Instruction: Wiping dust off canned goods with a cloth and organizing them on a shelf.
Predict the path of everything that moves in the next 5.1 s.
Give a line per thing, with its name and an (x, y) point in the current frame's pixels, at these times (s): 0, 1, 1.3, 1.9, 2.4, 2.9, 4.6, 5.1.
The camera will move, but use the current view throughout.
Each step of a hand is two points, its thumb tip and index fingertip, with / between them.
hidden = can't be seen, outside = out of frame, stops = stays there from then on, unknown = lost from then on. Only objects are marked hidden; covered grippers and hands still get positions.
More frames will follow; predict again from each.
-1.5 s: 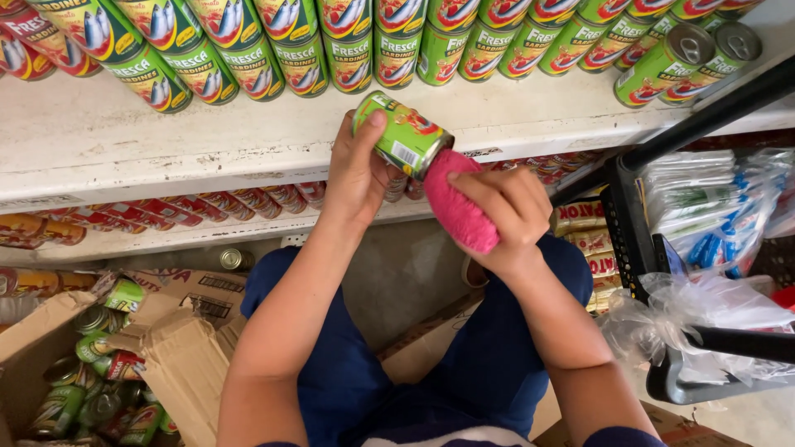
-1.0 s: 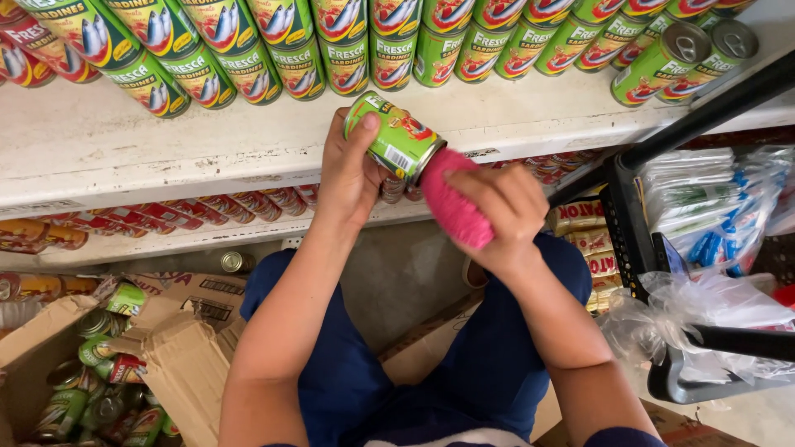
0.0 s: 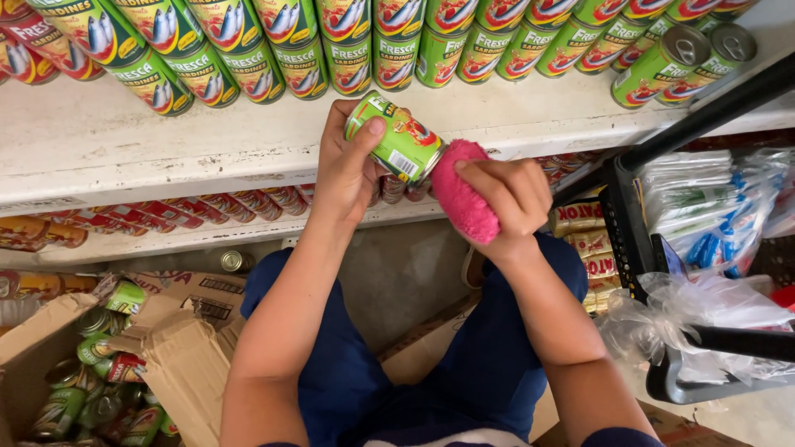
pink cloth: (463, 192) (468, 196) (541, 177) (586, 169) (580, 168) (579, 170) (400, 162) (420, 165)
green sardine can: (396, 137) (476, 102) (601, 84) (668, 60) (662, 59) (662, 61) (608, 63) (608, 63)
left hand: (379, 120)/(371, 106) (478, 124)/(456, 69) (577, 111)/(588, 42) (629, 86)/(636, 35) (624, 86)/(628, 36) (625, 85)/(624, 41) unknown
right hand: (450, 181)/(462, 166) (460, 213)/(477, 145) (525, 194)/(569, 125) (563, 175)/(625, 104) (560, 174)/(621, 105) (560, 177)/(617, 108) (395, 178)/(401, 140) (411, 176)/(420, 141)

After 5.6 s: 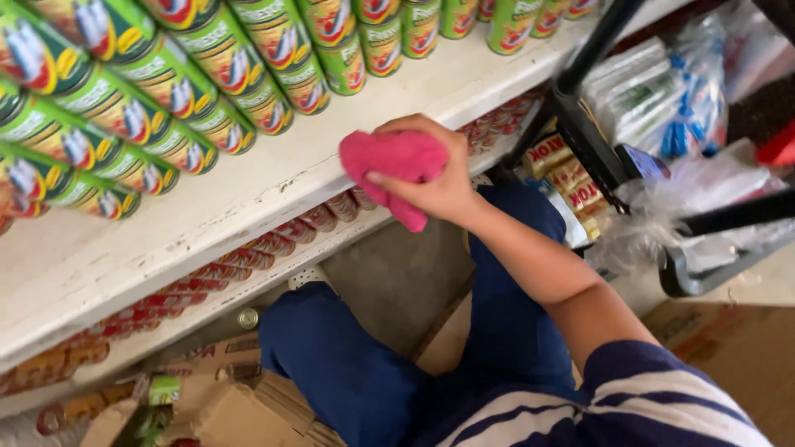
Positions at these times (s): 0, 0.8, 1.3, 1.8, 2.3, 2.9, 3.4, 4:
pink cloth: (393, 166) (372, 207) (376, 222) (372, 225) (378, 217) (385, 214) (384, 200) (387, 208)
green sardine can: hidden (345, 159) (337, 170) (321, 170) (330, 180) (335, 174) (341, 174) (351, 176)
right hand: (376, 177)/(383, 138) (373, 213)/(364, 202) (371, 228)/(366, 216) (365, 228)/(367, 212) (364, 228)/(371, 204) (369, 225)/(381, 201) (373, 202)/(380, 181) (372, 218)/(384, 193)

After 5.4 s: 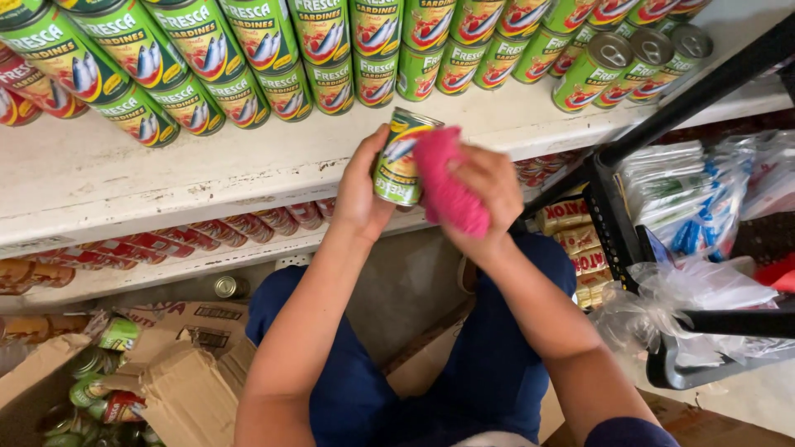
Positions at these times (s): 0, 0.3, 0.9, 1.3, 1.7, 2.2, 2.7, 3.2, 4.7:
pink cloth: (447, 181) (419, 217) (477, 171) (442, 204) (476, 164) (481, 158) (471, 176) (441, 204) (463, 176)
green sardine can: (405, 158) (401, 153) (428, 163) (405, 145) (423, 157) (422, 162) (414, 165) (389, 155) (404, 168)
left hand: (381, 131)/(407, 129) (371, 125)/(398, 126) (425, 139)/(437, 124) (386, 116)/(418, 119) (407, 127)/(422, 125) (396, 129)/(427, 127) (377, 129)/(421, 126) (379, 143)/(395, 122) (366, 137)/(400, 129)
right hand: (431, 184)/(452, 165) (415, 219)/(417, 204) (465, 172)/(488, 143) (425, 218)/(442, 190) (463, 161)/(488, 137) (462, 158)/(489, 136) (446, 172)/(473, 153) (428, 203)/(451, 179) (439, 170)/(468, 144)

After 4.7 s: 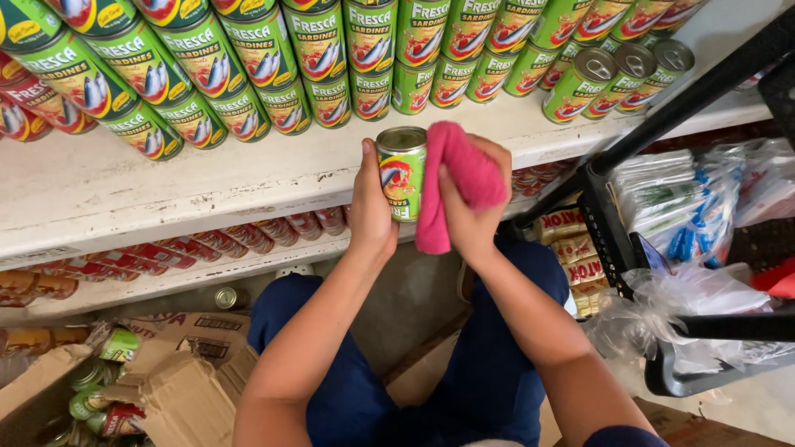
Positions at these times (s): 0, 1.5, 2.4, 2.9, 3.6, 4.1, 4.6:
pink cloth: (457, 181) (478, 197) (472, 197) (476, 204) (478, 197) (464, 215) (430, 210)
green sardine can: (401, 174) (406, 185) (402, 179) (410, 175) (412, 175) (404, 158) (387, 143)
left hand: (363, 145)/(397, 136) (426, 206)/(432, 153) (415, 200)/(426, 148) (406, 195)/(434, 148) (412, 201)/(438, 150) (404, 178)/(418, 134) (365, 114)/(374, 105)
right hand: (434, 175)/(462, 150) (465, 194)/(471, 163) (463, 207)/(458, 172) (462, 213)/(456, 180) (462, 202)/(459, 169) (456, 221)/(452, 185) (428, 213)/(423, 188)

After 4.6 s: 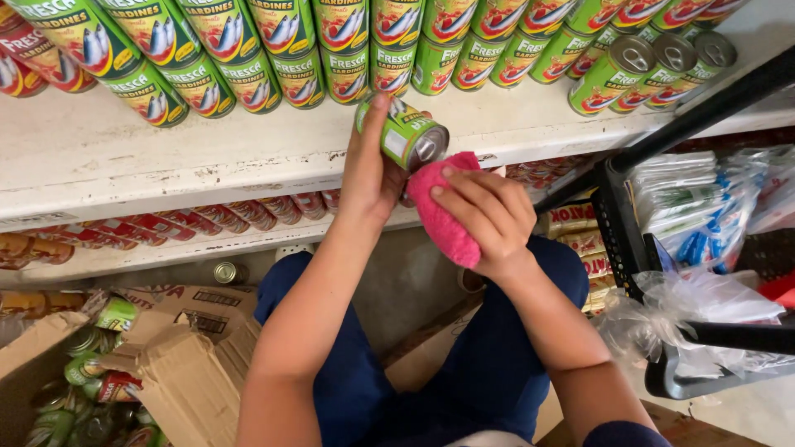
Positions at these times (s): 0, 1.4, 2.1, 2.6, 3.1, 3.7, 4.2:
pink cloth: (445, 206) (458, 194) (474, 185) (460, 191) (455, 196) (454, 197) (447, 228)
green sardine can: (402, 132) (405, 139) (410, 143) (406, 141) (403, 139) (401, 141) (374, 134)
left hand: (382, 99)/(390, 90) (393, 110)/(388, 106) (401, 114)/(396, 115) (392, 114)/(392, 108) (391, 114)/(388, 111) (388, 117)/(385, 114) (360, 110)/(356, 99)
right hand: (442, 209)/(440, 183) (446, 192)/(454, 164) (456, 189)/(474, 153) (448, 188)/(456, 161) (446, 193)/(453, 167) (444, 197)/(452, 170) (443, 222)/(438, 174)

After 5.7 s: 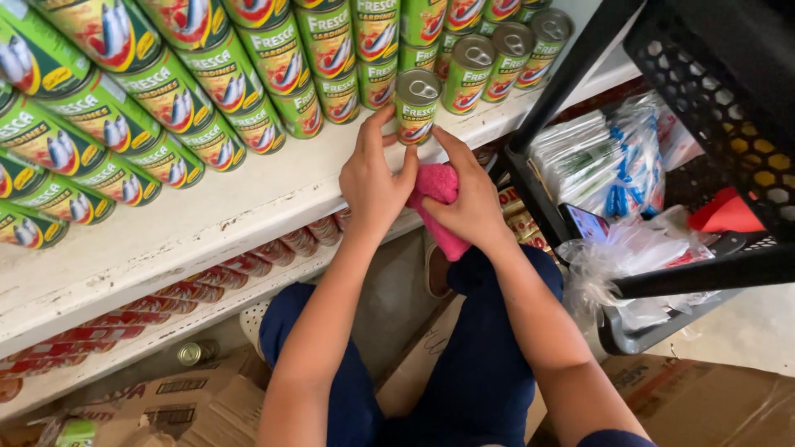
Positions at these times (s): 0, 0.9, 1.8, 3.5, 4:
pink cloth: (439, 202) (452, 192) (453, 191) (357, 197) (354, 197)
green sardine can: (416, 107) (435, 82) (437, 79) (410, 72) (410, 72)
left hand: (414, 147)/(387, 106) (426, 135)/(413, 88) (425, 132)/(417, 90) unknown
right hand: (424, 201)/(435, 129) (432, 181)/(454, 104) (432, 180)/(455, 99) (344, 198)/(334, 164) (342, 199)/(332, 167)

